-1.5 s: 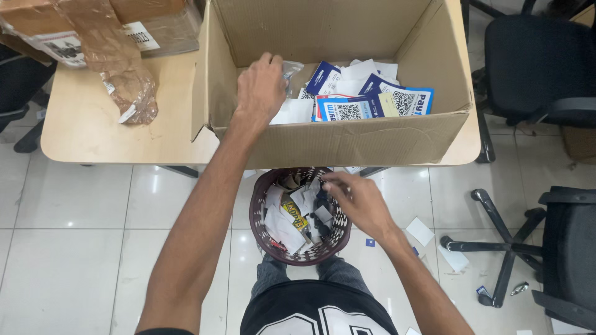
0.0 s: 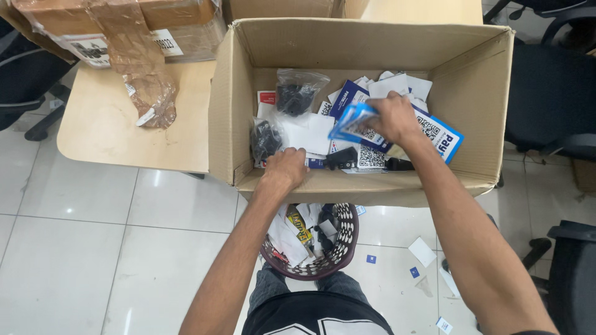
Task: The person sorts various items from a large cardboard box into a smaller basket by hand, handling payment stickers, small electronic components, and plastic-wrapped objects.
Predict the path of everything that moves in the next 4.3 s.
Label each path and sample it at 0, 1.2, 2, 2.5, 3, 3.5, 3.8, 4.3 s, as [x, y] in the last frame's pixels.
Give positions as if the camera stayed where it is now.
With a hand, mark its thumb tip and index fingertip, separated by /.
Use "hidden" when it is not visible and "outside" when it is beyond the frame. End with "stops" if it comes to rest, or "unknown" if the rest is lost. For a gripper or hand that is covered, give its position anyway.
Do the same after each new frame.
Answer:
stack of blue Paytm QR cards: [354, 123] [280, 110] stops
black phone holder clamp: [342, 158] [333, 162] [324, 158] [319, 156] [346, 153] stops
left hand: [308, 170]/[299, 160] [312, 167]/[305, 144] [312, 165]/[305, 151] [309, 166]/[301, 155] [313, 163]/[310, 141] [330, 131]/[331, 118] [336, 129]/[334, 120] [337, 128]/[337, 116]
right hand: [364, 127]/[367, 111] [351, 163]/[346, 153] [328, 171]/[333, 150] [326, 168]/[334, 146] [343, 153]/[349, 138] [339, 129]/[341, 124] [347, 133]/[346, 118] [348, 134]/[347, 116]

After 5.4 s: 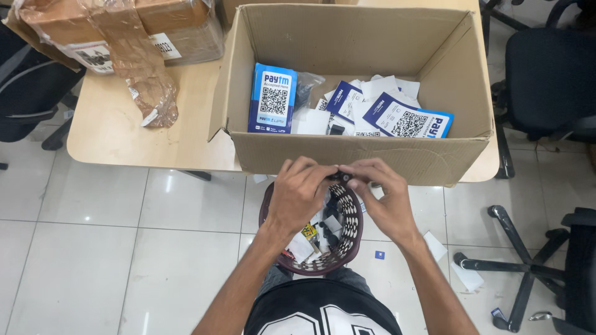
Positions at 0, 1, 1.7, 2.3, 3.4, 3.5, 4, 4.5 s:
bunch of QR payment stickers and papers: [386, 110] [386, 110] [386, 110] [386, 110] [365, 100] [359, 97] [335, 81] [333, 30]
black phone holder clamp: [337, 130] [337, 130] [337, 130] [325, 129] [330, 135] stops
left hand: [330, 182]/[333, 170] [301, 105]/[296, 91] [303, 145]/[290, 130] [292, 147]/[291, 137] [299, 154]/[297, 143] [300, 153]/[296, 142] [305, 153]/[297, 139] [307, 155]/[298, 141]
right hand: [348, 185]/[343, 166] [352, 239]/[351, 229] [381, 122]/[390, 113] [340, 134]/[323, 123] [376, 117]/[389, 103] [371, 111]/[382, 99] [352, 86]/[359, 74] [361, 45]/[371, 46]

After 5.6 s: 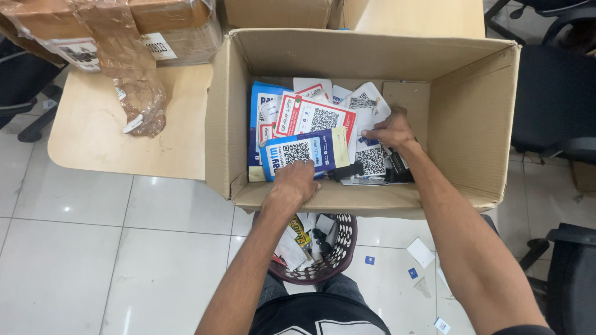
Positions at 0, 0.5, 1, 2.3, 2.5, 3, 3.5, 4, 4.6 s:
bunch of QR payment stickers and papers: [312, 121] [306, 124] [297, 124] [335, 45] [287, 85] [272, 118] stops
left hand: [319, 186]/[306, 173] [320, 187]/[305, 172] [319, 188]/[307, 170] [315, 178]/[301, 157] [314, 181]/[302, 161] [316, 186]/[301, 176] stops
right hand: [364, 135]/[377, 119] [345, 139]/[372, 99] [339, 152]/[347, 136] [375, 77]/[388, 69] [317, 129]/[323, 110] [342, 142]/[347, 116] [393, 126]/[385, 106] [390, 167]/[414, 143] [396, 164]/[418, 143]

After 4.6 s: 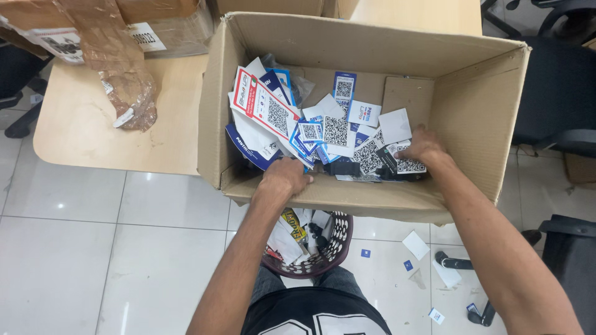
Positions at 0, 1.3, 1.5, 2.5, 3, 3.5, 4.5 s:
large open cardboard box: [361, 115] [373, 128] stops
black and white ID card: [395, 156] [420, 213] [473, 292] [471, 262] [492, 289] [504, 301] hidden
left hand: [312, 180]/[296, 173] [332, 130]/[325, 123] [330, 126]/[327, 119] [326, 123]/[332, 108] [325, 123]/[328, 109] [328, 123]/[323, 129] [320, 113]/[320, 119]
right hand: [394, 158]/[416, 136] [392, 124]/[409, 94] [380, 151]/[375, 98] [362, 153]/[369, 106] [371, 140]/[373, 113] [375, 129]/[381, 114] [384, 127]/[386, 123]

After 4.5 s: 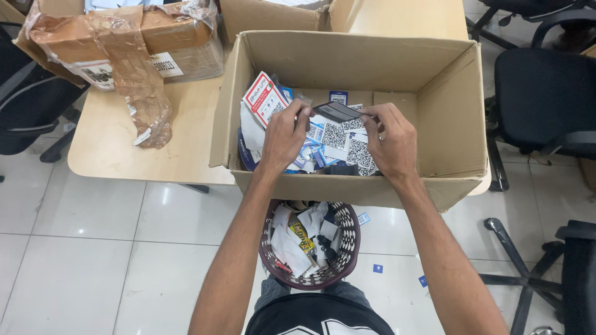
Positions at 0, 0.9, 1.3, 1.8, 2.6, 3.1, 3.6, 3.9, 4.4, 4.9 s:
black and white ID card: [337, 112] [335, 110] [344, 105] [333, 204] hidden hidden hidden hidden hidden hidden
left hand: [308, 109]/[310, 115] [309, 105]/[313, 98] [327, 106]/[322, 102] [307, 197]/[312, 195] [302, 216]/[305, 204] [317, 105]/[314, 105] [306, 142]/[297, 136] [308, 152]/[300, 146] [303, 161]/[297, 151] [304, 161]/[297, 150]
right hand: [363, 115]/[364, 112] [360, 114]/[358, 104] [367, 104]/[365, 99] [355, 213]/[358, 204] [348, 257]/[344, 252] [327, 208]/[320, 198] [398, 139]/[396, 131] [401, 168]/[407, 157] [392, 179]/[399, 171] [376, 168]/[378, 158]

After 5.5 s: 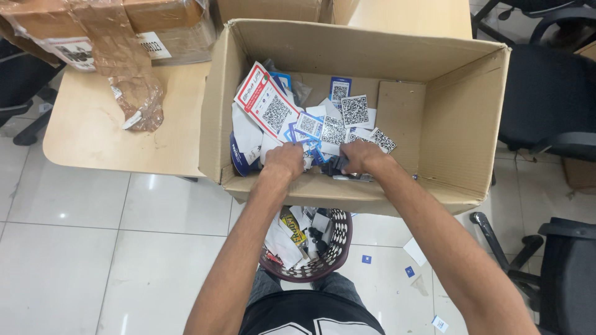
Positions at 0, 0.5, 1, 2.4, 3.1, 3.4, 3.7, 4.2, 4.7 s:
black phone holder clamp: [335, 166] [334, 166] [338, 139] [340, 204] [330, 211] [326, 207] [329, 214] [323, 216] [333, 218]
left hand: [302, 164]/[296, 151] [303, 164]/[295, 152] [322, 152]/[322, 124] [352, 232]/[346, 194] [333, 222]/[329, 195] [333, 225]/[322, 193] [334, 232]/[321, 197] [331, 234]/[322, 199] [337, 235]/[331, 201]
right hand: [346, 174]/[346, 159] [341, 177]/[346, 161] [338, 142]/[334, 136] [401, 205]/[384, 194] [388, 207]/[379, 221] [386, 213]/[381, 203] [396, 207]/[373, 195] [383, 219]/[381, 218] [398, 216]/[387, 208]

